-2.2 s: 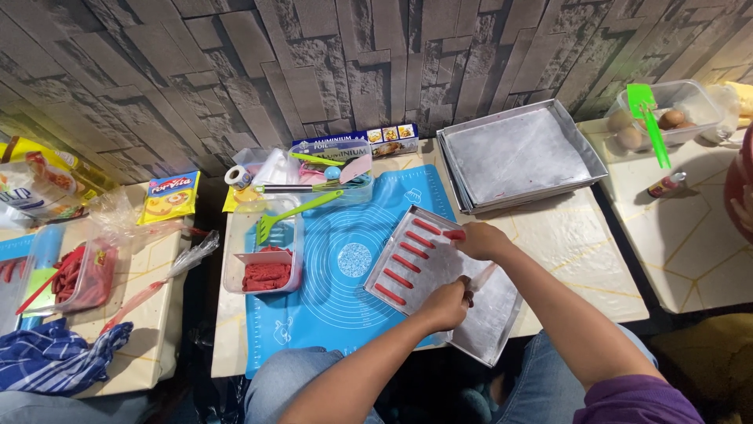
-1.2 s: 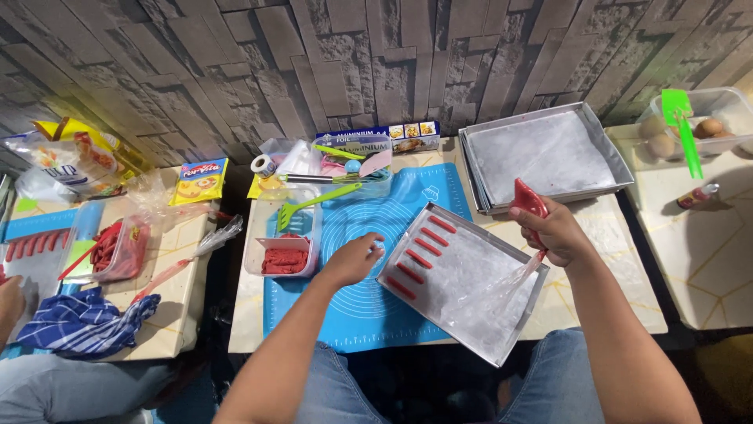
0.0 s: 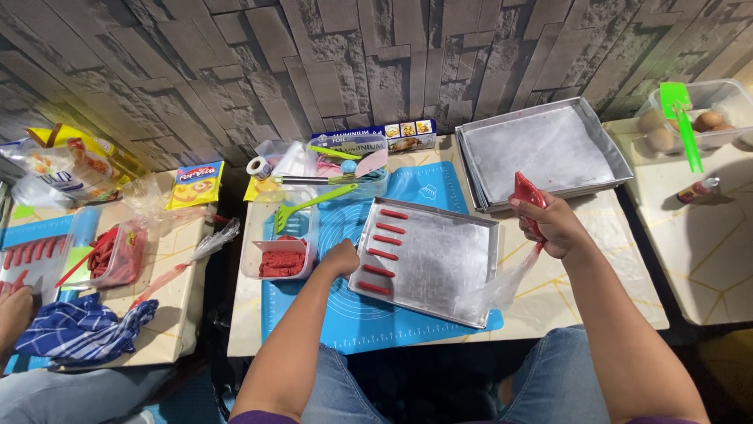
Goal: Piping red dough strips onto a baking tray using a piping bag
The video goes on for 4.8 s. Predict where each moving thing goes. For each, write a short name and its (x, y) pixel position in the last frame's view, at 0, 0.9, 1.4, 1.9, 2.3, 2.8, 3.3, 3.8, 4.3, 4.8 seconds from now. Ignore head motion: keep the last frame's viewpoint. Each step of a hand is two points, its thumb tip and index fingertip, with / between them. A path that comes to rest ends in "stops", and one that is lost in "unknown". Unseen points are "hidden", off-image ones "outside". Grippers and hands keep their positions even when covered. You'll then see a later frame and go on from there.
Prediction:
piping bag of red dough: (529, 198) (536, 196) (533, 196) (533, 196) (529, 197) (526, 198) (525, 199) (491, 216) (478, 220) (446, 241)
left hand: (355, 256)/(351, 252) (354, 248)/(351, 248) (355, 248)/(355, 248) (354, 247)/(356, 247) (354, 247)/(357, 246) (355, 247)/(357, 248) (366, 251)/(365, 245) (440, 298)/(446, 285) (455, 277)/(459, 274) (453, 280)/(454, 281)
right hand: (511, 202)/(520, 202) (515, 197)/(525, 197) (513, 198)/(524, 198) (513, 199)/(523, 197) (510, 199)/(519, 196) (507, 201)/(517, 199) (507, 202)/(516, 201) (473, 219)/(480, 214) (455, 236)/(462, 211) (431, 247)/(433, 237)

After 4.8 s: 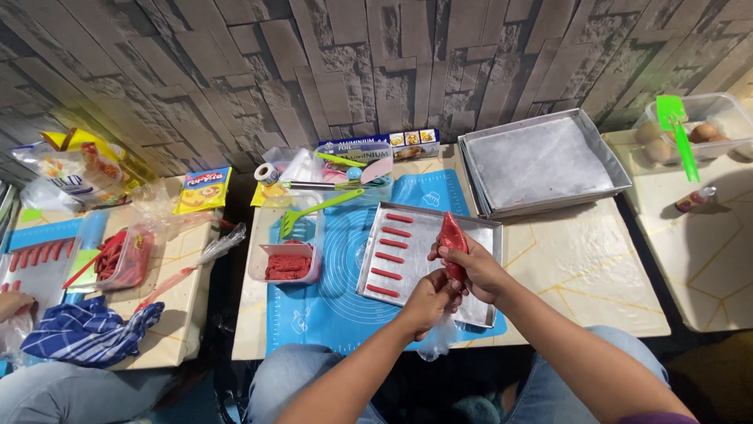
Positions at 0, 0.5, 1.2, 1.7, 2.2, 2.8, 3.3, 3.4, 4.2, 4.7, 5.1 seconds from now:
piping bag of red dough: (453, 243) (453, 244) (455, 251) (458, 249) (454, 251) (456, 246) (476, 256) (473, 253) (463, 255) (461, 250) (448, 243)
left hand: (459, 282)/(460, 282) (454, 276)/(454, 297) (460, 274)/(452, 287) (450, 268)/(454, 289) (465, 279)/(463, 290) (450, 267)/(445, 282) (456, 282)/(455, 298) (453, 278)/(457, 288) (450, 278)/(444, 289) (444, 265)/(447, 281) (430, 256)/(432, 274)
right hand: (439, 248)/(440, 238) (441, 244)/(441, 238) (452, 234)/(445, 241) (451, 227)/(448, 243) (449, 231)/(440, 247) (452, 233)/(451, 232) (466, 274)/(457, 263) (459, 264)/(460, 258) (452, 269)/(441, 249) (436, 242)/(444, 241) (442, 257)/(441, 215)

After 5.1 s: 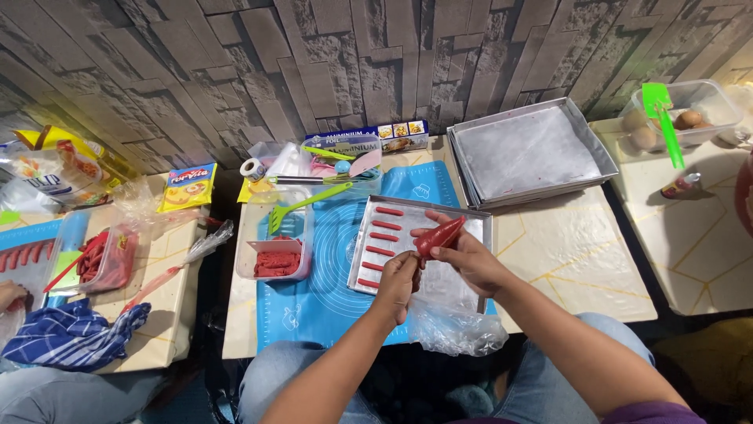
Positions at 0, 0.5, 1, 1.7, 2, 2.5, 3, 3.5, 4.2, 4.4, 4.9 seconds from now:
piping bag of red dough: (437, 239) (446, 241) (435, 240) (447, 243) (453, 242) (460, 229) (453, 233) (460, 243) (448, 245) (443, 249) (456, 242)
left hand: (419, 253)/(421, 270) (440, 266)/(434, 290) (415, 250)/(422, 270) (437, 264)/(438, 284) (441, 276)/(438, 283) (430, 291)/(428, 282) (424, 257)/(435, 256) (452, 289)/(447, 287) (437, 267)/(437, 276) (433, 270)/(434, 274) (426, 270)/(429, 250)
right hand: (430, 252)/(428, 211) (428, 242)/(433, 239) (429, 254)/(425, 216) (429, 234)/(429, 232) (449, 224)/(449, 229) (445, 243)/(446, 220) (438, 245)/(439, 219) (449, 230)/(455, 219) (434, 270)/(439, 218) (433, 273)/(430, 222) (440, 243)/(453, 216)

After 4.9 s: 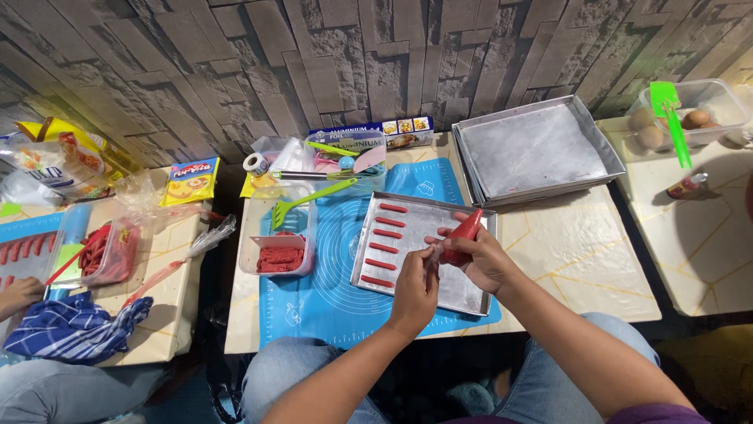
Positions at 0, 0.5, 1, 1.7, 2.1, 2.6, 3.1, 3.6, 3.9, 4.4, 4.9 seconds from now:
piping bag of red dough: (460, 240) (458, 234) (461, 226) (438, 288) (432, 290) (428, 291) (428, 292) (433, 293) (436, 294) (443, 295) (451, 297)
left hand: (430, 269)/(434, 248) (453, 298)/(449, 264) (435, 292)/(448, 286) (361, 251)/(357, 243) stops
right hand: (444, 242)/(457, 214) (437, 244)/(452, 215) (443, 240)/(450, 215) (430, 293)/(438, 286) (422, 295)/(437, 291) (420, 298)/(434, 293) (422, 299)/(436, 295) (427, 301)/(441, 296) (433, 301)/(445, 297) (441, 302)/(452, 298) (448, 304)/(459, 300)

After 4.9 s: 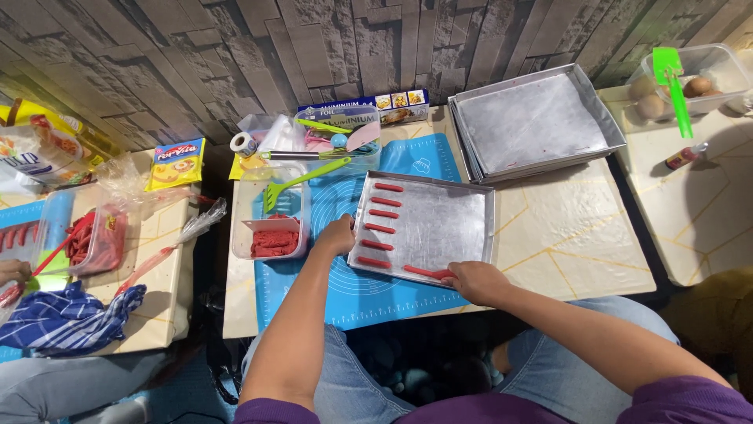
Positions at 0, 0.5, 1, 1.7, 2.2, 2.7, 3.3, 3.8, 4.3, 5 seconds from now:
piping bag of red dough: (447, 274) (451, 275) (449, 274) (426, 256) (423, 254) (425, 253) (431, 255) (435, 257) (443, 258) (449, 259)
right hand: (445, 281)/(456, 277) (447, 281)/(459, 279) (448, 280)/(461, 278) (420, 257)/(434, 262) (416, 258)/(432, 260) (419, 258)/(435, 260) (429, 260)/(439, 261) (435, 261)/(445, 263) (445, 262)/(451, 263) (450, 264)/(456, 264)

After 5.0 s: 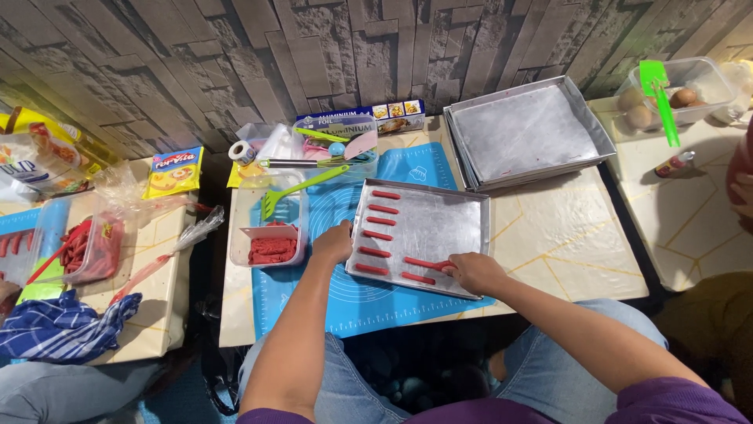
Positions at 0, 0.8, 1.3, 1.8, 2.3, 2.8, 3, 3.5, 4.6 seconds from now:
piping bag of red dough: (447, 265) (448, 264) (450, 263) (454, 252) (432, 245) (428, 244) (427, 244) (428, 245) (436, 245)
right hand: (448, 270)/(455, 270) (447, 269)/(458, 268) (449, 267)/(460, 265) (460, 266)/(457, 248) (428, 256)/(434, 244) (418, 249)/(435, 248) (418, 249)/(435, 250) (420, 250)/(436, 252) (434, 251)/(445, 252)

